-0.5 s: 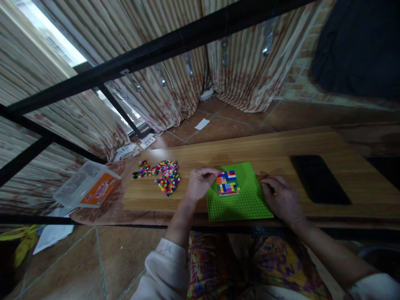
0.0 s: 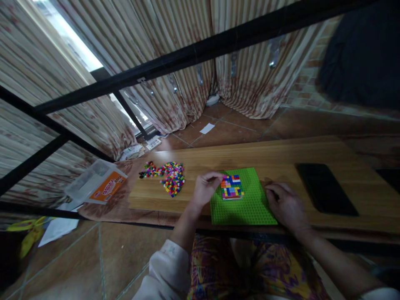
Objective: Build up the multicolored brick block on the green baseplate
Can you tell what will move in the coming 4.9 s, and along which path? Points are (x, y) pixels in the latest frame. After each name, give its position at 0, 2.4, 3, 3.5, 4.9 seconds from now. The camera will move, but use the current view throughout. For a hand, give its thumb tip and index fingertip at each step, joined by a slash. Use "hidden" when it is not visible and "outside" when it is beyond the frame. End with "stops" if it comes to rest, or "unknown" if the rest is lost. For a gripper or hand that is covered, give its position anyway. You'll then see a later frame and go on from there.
left hand: (223, 179)/(226, 178) (178, 171)/(177, 172) (179, 169)/(178, 168) (216, 172)/(218, 171) (220, 170)/(221, 164)

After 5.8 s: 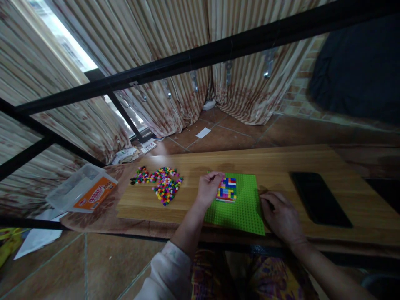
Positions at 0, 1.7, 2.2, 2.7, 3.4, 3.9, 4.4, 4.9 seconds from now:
small dark brick: hidden hidden hidden (171, 203) (215, 182) (216, 182) stops
left hand: (223, 175)/(226, 178) (164, 212)/(161, 206) (166, 207)/(167, 204) (172, 205)/(171, 204) (216, 185)/(217, 184) (217, 181)/(218, 182) (220, 182)/(219, 182) (220, 182)/(217, 181)

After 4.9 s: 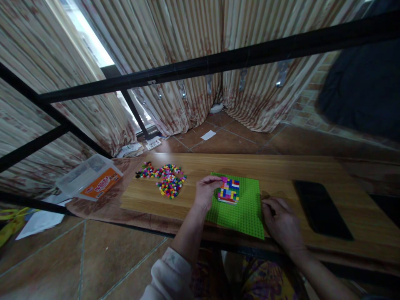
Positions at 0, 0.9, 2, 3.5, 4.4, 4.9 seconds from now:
left hand: (224, 183)/(221, 181) (193, 199)/(193, 197) (187, 195)/(190, 195) (225, 181)/(223, 179) (224, 199)/(221, 174) (233, 204)/(220, 174)

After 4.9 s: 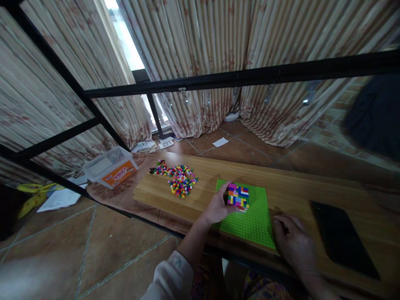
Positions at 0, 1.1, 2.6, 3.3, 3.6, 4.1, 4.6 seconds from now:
left hand: (244, 213)/(233, 181) (187, 192)/(189, 190) (231, 191)/(237, 186) (237, 187)/(238, 182) (237, 188)/(239, 184) (237, 188)/(239, 183) (203, 192)/(203, 187)

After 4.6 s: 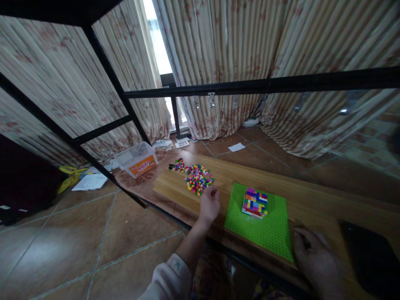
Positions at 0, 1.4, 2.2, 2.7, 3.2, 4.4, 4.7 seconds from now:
small violet brick: hidden (233, 192) (255, 192) (255, 191) hidden (250, 190) (250, 190)
left hand: (218, 192)/(219, 188) (237, 193)/(241, 190) (253, 188)/(263, 197) (257, 194)/(264, 194) (257, 192)/(263, 192) (255, 198)/(259, 189) (255, 197)/(258, 190)

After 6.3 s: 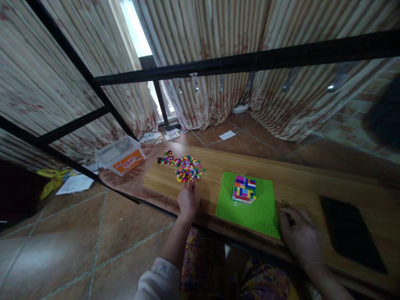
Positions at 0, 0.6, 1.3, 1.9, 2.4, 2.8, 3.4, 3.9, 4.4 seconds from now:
left hand: (195, 187)/(197, 187) (245, 182)/(248, 181) (243, 182)/(246, 182) (245, 183)/(245, 177) (241, 190)/(236, 174) (203, 195)/(202, 190) (188, 186)/(189, 182) (190, 185)/(191, 184) (188, 186)/(192, 185)
right hand: (282, 213)/(280, 212) (281, 212)/(278, 211) (281, 212)/(278, 211) (281, 212)/(278, 211) (281, 212)/(278, 212) (281, 215)/(279, 212) (285, 222)/(277, 213) (284, 219)/(278, 213) (282, 216)/(281, 212)

